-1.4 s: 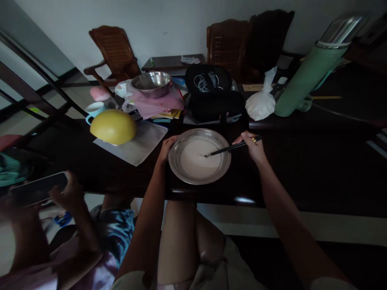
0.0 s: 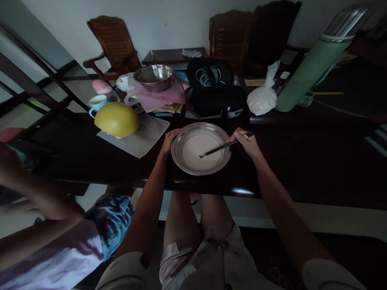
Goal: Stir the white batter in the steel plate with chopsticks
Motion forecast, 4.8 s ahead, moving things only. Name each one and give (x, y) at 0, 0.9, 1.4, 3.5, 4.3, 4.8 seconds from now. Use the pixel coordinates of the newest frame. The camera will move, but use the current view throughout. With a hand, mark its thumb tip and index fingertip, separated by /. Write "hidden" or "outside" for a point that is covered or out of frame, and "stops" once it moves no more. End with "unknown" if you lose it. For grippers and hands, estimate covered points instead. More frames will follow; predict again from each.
left hand: (178, 132)/(183, 132) (178, 131)/(183, 132) (62, 197)/(87, 176) (152, 192)/(157, 177) unknown

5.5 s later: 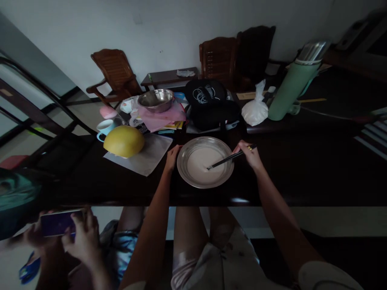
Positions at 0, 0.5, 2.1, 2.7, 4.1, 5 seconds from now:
right hand: (238, 143)/(234, 152) (237, 144)/(233, 153) (242, 139)/(234, 149) (235, 143)/(229, 150) (243, 139)/(234, 147) (245, 137)/(236, 146)

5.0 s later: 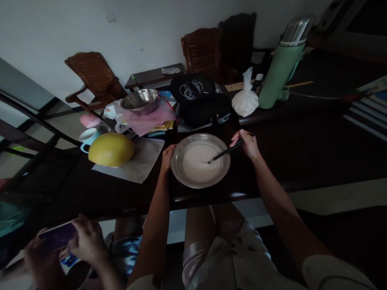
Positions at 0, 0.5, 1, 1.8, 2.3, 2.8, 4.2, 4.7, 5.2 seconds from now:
pair of black chopsticks: (230, 150) (227, 152) (223, 151) (222, 152) (223, 150) (227, 148) (225, 153) (222, 149) (227, 147)
left hand: (175, 143)/(180, 141) (176, 145)/(180, 142) (176, 144)/(180, 141) (175, 144)/(181, 143) (163, 158)/(172, 151) (83, 247)/(77, 220) (60, 259)/(61, 231) (66, 267)/(68, 236) (62, 258)/(69, 225)
right hand: (238, 131)/(230, 141) (234, 133)/(228, 143) (230, 137)/(224, 144) (229, 137)/(224, 145) (230, 136)/(225, 144) (234, 133)/(228, 143) (230, 138)/(226, 146) (228, 138)/(225, 145) (231, 133)/(228, 142)

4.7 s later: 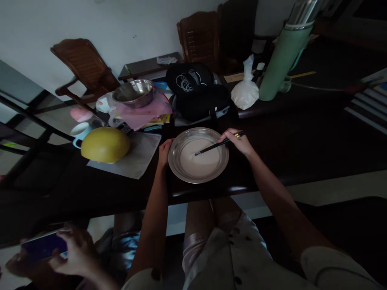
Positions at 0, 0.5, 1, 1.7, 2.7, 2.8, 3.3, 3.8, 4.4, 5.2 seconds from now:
pair of black chopsticks: (220, 143) (226, 141) (231, 141) (219, 145) (228, 143) (228, 146) (219, 147) (218, 144) (224, 140) (221, 139)
left hand: (62, 264)/(61, 233) (57, 255)/(62, 223) (68, 268)/(94, 223) (159, 153)/(169, 152) (171, 139)/(177, 142) stops
right hand: (227, 132)/(223, 139) (230, 127)/(226, 136) (236, 124)/(230, 134) (226, 134)/(221, 140) (233, 127)/(227, 136) (232, 128)/(227, 138) (225, 134)/(223, 139) (223, 141)/(225, 134) (234, 126)/(231, 129) (228, 129)/(225, 137)

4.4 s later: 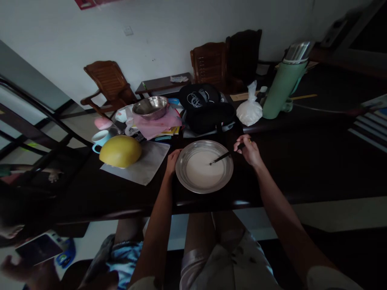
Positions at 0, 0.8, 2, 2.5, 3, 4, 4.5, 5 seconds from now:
left hand: (179, 150)/(185, 151) (180, 150)/(185, 152) (179, 150)/(185, 151) (180, 150)/(184, 151) (180, 150)/(185, 151) (181, 149)/(184, 150) (94, 226)/(112, 207) (76, 242)/(83, 221)
right hand: (239, 141)/(236, 143) (233, 144)/(231, 151) (233, 145)/(230, 152) (238, 141)/(234, 150) (238, 141)/(235, 151) (232, 145)/(230, 153) (235, 143)/(232, 150) (237, 141)/(234, 150)

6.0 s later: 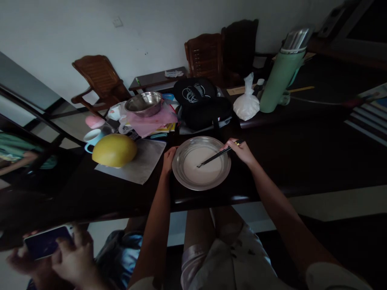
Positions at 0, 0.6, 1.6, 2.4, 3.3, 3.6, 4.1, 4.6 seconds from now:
pair of black chopsticks: (220, 154) (229, 150) (221, 155) (221, 153) (225, 149) (222, 153) (225, 149) (228, 152)
left hand: (62, 254)/(61, 240) (57, 253)/(61, 232) (64, 254)/(73, 231) (68, 254)/(81, 228) (76, 244)/(88, 223) (79, 240)/(90, 220) stops

